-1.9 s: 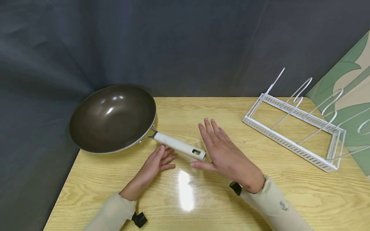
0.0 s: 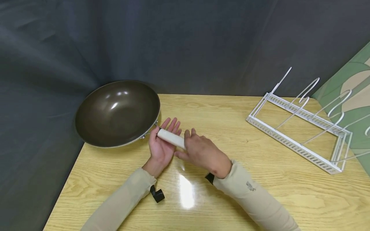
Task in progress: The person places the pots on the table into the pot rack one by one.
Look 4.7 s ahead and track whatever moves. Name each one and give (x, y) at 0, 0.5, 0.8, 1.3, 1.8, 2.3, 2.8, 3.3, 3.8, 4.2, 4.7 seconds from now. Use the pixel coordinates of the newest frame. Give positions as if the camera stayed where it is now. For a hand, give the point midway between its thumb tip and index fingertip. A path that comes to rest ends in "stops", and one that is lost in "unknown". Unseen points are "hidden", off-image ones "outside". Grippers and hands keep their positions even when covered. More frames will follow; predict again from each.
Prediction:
white wok with dark interior: (119, 115) (119, 115) (119, 115) (120, 116) (121, 114) (117, 104) (121, 96) (124, 76) (137, 61) (154, 53) (171, 47)
left hand: (169, 123) (169, 122) (170, 126) (170, 130) (171, 136) (172, 132) (176, 131) (182, 129) (191, 128) (201, 128) (213, 125)
right hand: (185, 144) (185, 151) (186, 150) (188, 158) (189, 165) (189, 164) (191, 165) (193, 165) (196, 166) (201, 164) (208, 163)

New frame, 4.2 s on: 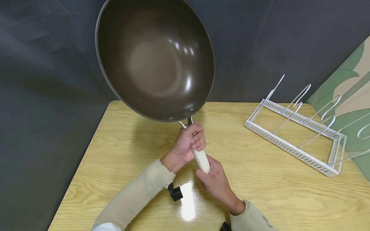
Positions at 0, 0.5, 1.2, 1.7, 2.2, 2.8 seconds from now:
white wok with dark interior: (156, 59) (173, 53) (200, 48) (234, 48) (261, 50) (296, 50)
left hand: (201, 131) (213, 127) (235, 123) (254, 126) (268, 128) (284, 135)
right hand: (201, 168) (209, 166) (224, 163) (236, 164) (243, 164) (247, 168)

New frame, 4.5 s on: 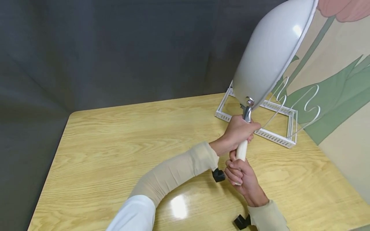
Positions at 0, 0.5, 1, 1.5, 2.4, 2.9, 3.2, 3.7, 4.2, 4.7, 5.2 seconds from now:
white wok with dark interior: (272, 51) (275, 52) (273, 59) (268, 65) (263, 72) (262, 74) stops
left hand: (262, 128) (263, 129) (260, 131) (259, 131) (256, 134) (255, 134) (254, 134) (253, 134) stops
right hand: (237, 166) (240, 167) (237, 168) (236, 167) (233, 169) (232, 168) (232, 168) (232, 166) (232, 165) (231, 164) (230, 161)

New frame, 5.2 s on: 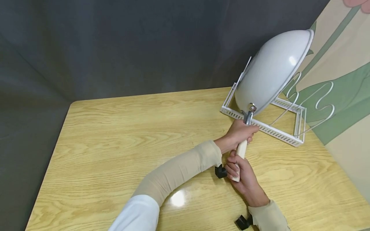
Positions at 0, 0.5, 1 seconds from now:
right hand: (235, 159) (233, 155) (235, 149)

